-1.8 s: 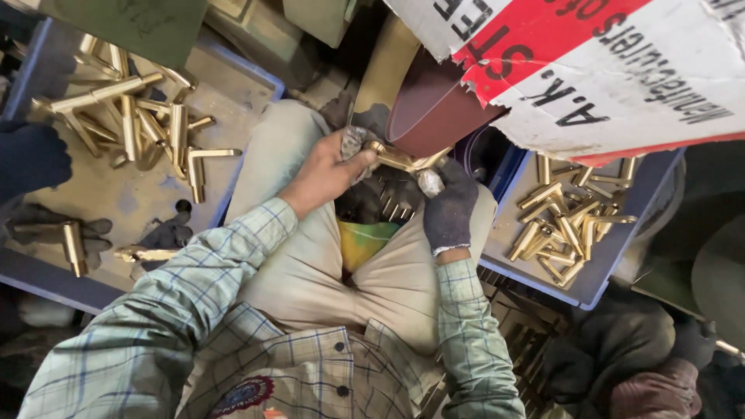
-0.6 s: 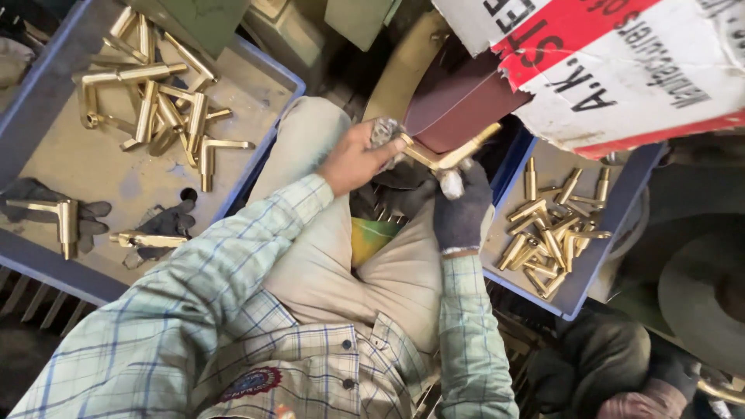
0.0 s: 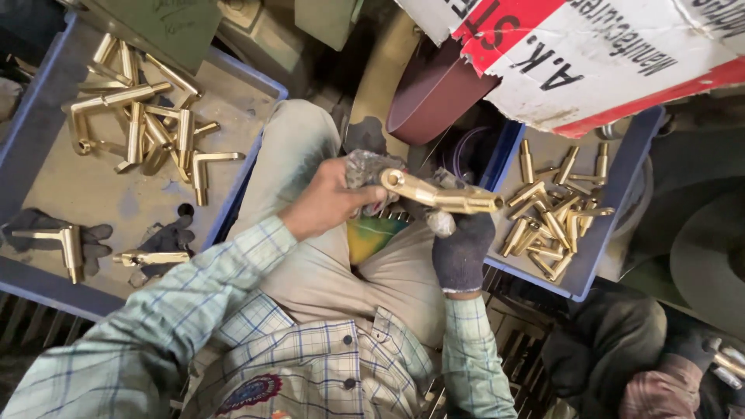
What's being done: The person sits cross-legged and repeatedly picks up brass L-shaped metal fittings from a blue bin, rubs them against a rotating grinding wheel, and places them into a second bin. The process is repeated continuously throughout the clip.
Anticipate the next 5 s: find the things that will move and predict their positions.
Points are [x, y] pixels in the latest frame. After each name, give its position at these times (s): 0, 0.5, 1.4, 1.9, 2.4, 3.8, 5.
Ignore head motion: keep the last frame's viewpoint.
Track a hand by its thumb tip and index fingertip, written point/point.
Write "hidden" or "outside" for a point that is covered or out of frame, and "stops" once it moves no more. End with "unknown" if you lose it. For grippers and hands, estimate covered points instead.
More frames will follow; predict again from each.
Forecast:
brass L-shaped fitting: [438, 199] [434, 174] [428, 170] [428, 171] [435, 166] [399, 157] [408, 161]
crumpled grey rag: [368, 173] [385, 156] [383, 156] [382, 157] [383, 148] [363, 151] [362, 146]
left hand: [384, 193]/[396, 172] [398, 157]/[404, 159] [396, 154]/[399, 159] [395, 157]/[399, 158] [398, 150]/[402, 147] [376, 144]/[379, 150] [379, 143]/[379, 144]
right hand: [433, 205]/[447, 192] [431, 183]/[437, 175] [419, 190]/[438, 171] [427, 185]/[439, 166] [428, 175]/[442, 158] [402, 181]/[415, 164] [422, 168]/[426, 158]

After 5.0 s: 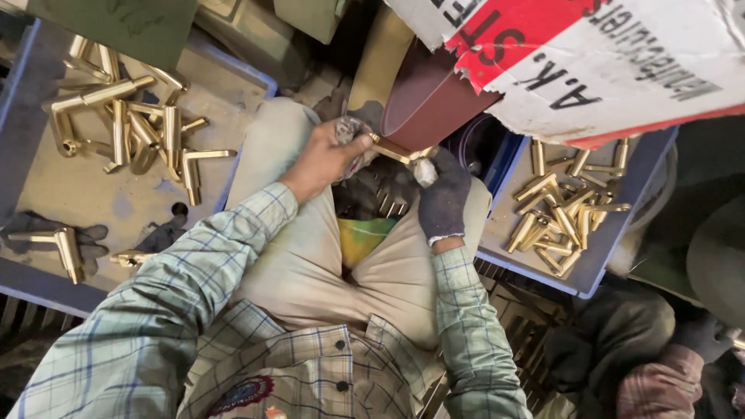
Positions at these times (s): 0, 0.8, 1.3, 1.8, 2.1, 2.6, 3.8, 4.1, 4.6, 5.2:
brass L-shaped fitting: [403, 156] [415, 172] [426, 270] [402, 228] [394, 205] [392, 193] [397, 154] [403, 176] [368, 266] [192, 137]
crumpled grey rag: [353, 141] [354, 142] [353, 201] [383, 172] [380, 160] [372, 158] [370, 154] [376, 162] [342, 205] [165, 169]
left hand: [371, 137]/[372, 138] [373, 148]/[380, 140] [380, 237]/[392, 186] [400, 182]/[412, 175] [397, 164]/[406, 163] [392, 157]/[399, 161] [380, 136]/[387, 137] [388, 145]/[388, 152] [365, 210]/[379, 190] [165, 142]/[167, 137]
right hand: [418, 163]/[422, 151] [425, 171]/[430, 157] [432, 255]/[464, 224] [411, 241]/[415, 219] [405, 221]/[400, 206] [417, 207]/[406, 195] [387, 161]/[407, 150] [390, 188]/[401, 172] [393, 265]/[401, 233] [450, 219]/[439, 194]

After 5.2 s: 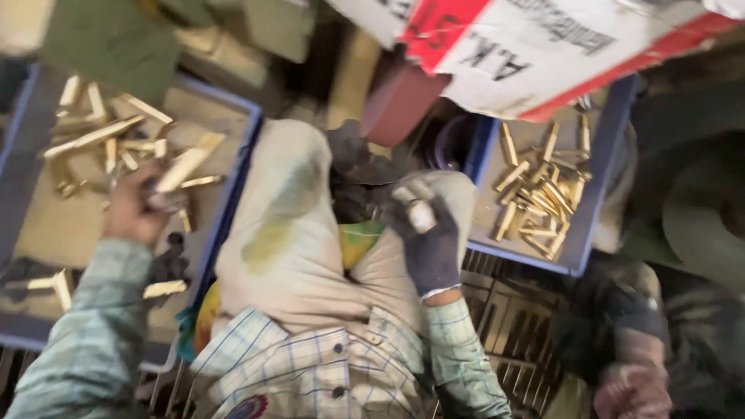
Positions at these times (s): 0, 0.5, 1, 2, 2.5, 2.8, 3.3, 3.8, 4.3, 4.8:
brass L-shaped fitting: [186, 164] [139, 159] stops
brass L-shaped fitting: [517, 223] [517, 223] [516, 218] [414, 229] [399, 170] [386, 162] [375, 157] [374, 160] [408, 192] [417, 184]
crumpled grey rag: [163, 198] [235, 152] [272, 151] [349, 211] [338, 168] [336, 161] [339, 153] [339, 154] [345, 175] [362, 173]
left hand: [161, 173]/[162, 168] [228, 130]/[245, 129] [271, 132]/[280, 131] [363, 212]/[378, 200] [356, 180]/[354, 161] [351, 165]/[349, 154] [350, 145]/[352, 150] [350, 142]/[353, 146] [360, 190]/[364, 161] [375, 179]/[380, 172]
right hand: [430, 201]/[417, 182] [510, 217]/[527, 223] [513, 224]/[522, 216] [414, 233]/[428, 215] [400, 180]/[405, 167] [396, 169]/[400, 156] [399, 167]/[398, 161] [396, 159]/[394, 159] [405, 195]/[419, 173] [416, 189]/[425, 178]

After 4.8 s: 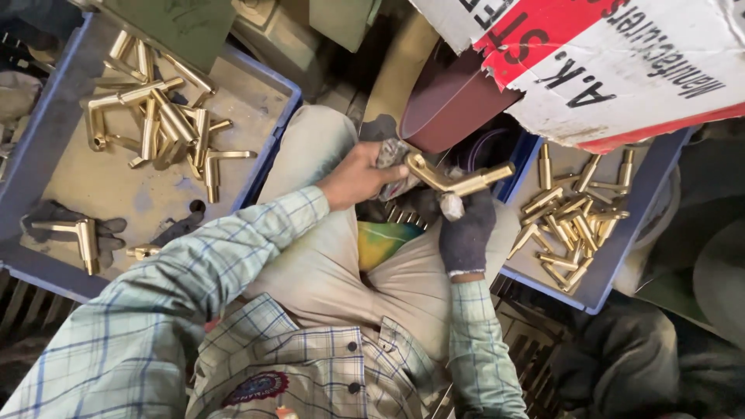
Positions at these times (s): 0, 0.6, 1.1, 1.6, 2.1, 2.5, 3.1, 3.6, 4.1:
brass L-shaped fitting: [452, 184] [436, 176] [436, 172] [432, 168] [433, 172] [427, 166] [417, 154] [461, 234] [418, 227]
crumpled grey rag: [395, 163] [390, 161] [391, 157] [391, 155] [384, 153] [379, 148] [377, 144] [380, 199] [397, 187]
left hand: [407, 171]/[413, 165] [403, 156]/[405, 157] [404, 154]/[407, 153] [403, 151]/[404, 152] [395, 154]/[399, 151] [393, 148]/[396, 148] [391, 143]/[395, 141] [405, 228]/[421, 192] [417, 206]/[426, 176]
right hand: [447, 189]/[457, 180] [438, 200]/[443, 181] [441, 184]/[444, 169] [439, 181]/[446, 170] [432, 185]/[441, 172] [435, 174]/[440, 162] [435, 161]/[429, 161] [456, 244]/[486, 218] [428, 245]/[434, 225]

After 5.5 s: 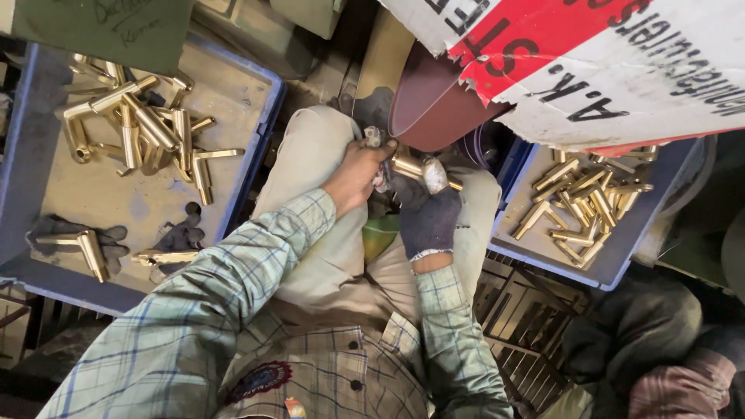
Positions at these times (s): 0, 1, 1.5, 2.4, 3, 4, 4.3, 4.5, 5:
brass L-shaped fitting: [412, 170] [415, 206] [401, 246] [145, 114] stops
brass L-shaped fitting: [533, 216] [533, 216] [533, 216] [533, 216] [550, 222] [470, 252] [421, 241] [434, 228] [424, 169]
crumpled grey rag: [376, 151] [375, 173] [359, 209] [235, 150] [279, 135] [406, 208] [360, 215] [364, 211] [365, 159]
left hand: [394, 141]/[396, 143] [391, 163]/[394, 166] [383, 220]/[394, 204] [219, 130]/[233, 130] [281, 122]/[293, 118] [422, 231]/[426, 205] [381, 216]/[387, 212] [381, 231]/[388, 205] [382, 174]/[381, 154]
right hand: [431, 168]/[420, 159] [403, 233]/[417, 204] [409, 270]/[415, 238] [403, 230]/[404, 204] [535, 225]/[566, 227] [508, 293]/[479, 256] [419, 264]/[451, 229] [427, 236]/[448, 212] [431, 178]/[442, 164]

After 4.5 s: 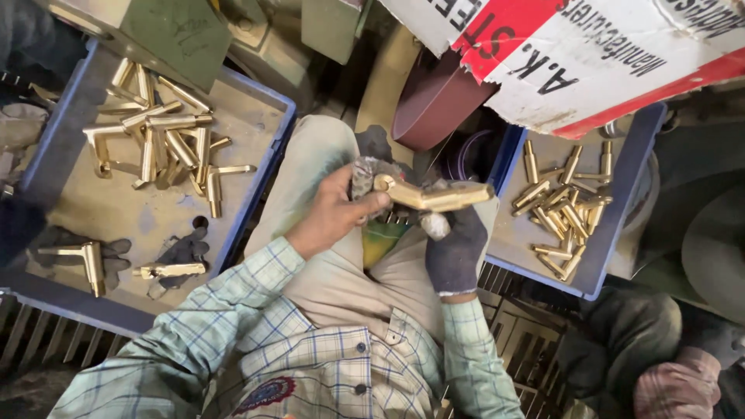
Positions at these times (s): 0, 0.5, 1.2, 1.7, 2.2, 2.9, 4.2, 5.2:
brass L-shaped fitting: [428, 199] [417, 155] [397, 151] [397, 148] [431, 202] [435, 180] [439, 169] [419, 166]
crumpled grey rag: [369, 182] [365, 149] [364, 147] [368, 137] [367, 176] [385, 167] [385, 163] [367, 162]
left hand: [385, 197]/[389, 177] [381, 161]/[379, 146] [376, 140]/[377, 149] [378, 135]/[381, 142] [383, 202]/[390, 166] [396, 168]/[398, 166] [395, 163]/[398, 159] [381, 162]/[383, 161]
right hand: [423, 209]/[439, 188] [422, 167]/[430, 155] [420, 170]/[423, 163] [423, 158]/[422, 152] [425, 204]/[448, 179] [429, 200]/[437, 191] [442, 178]/[441, 163] [421, 184]/[430, 168]

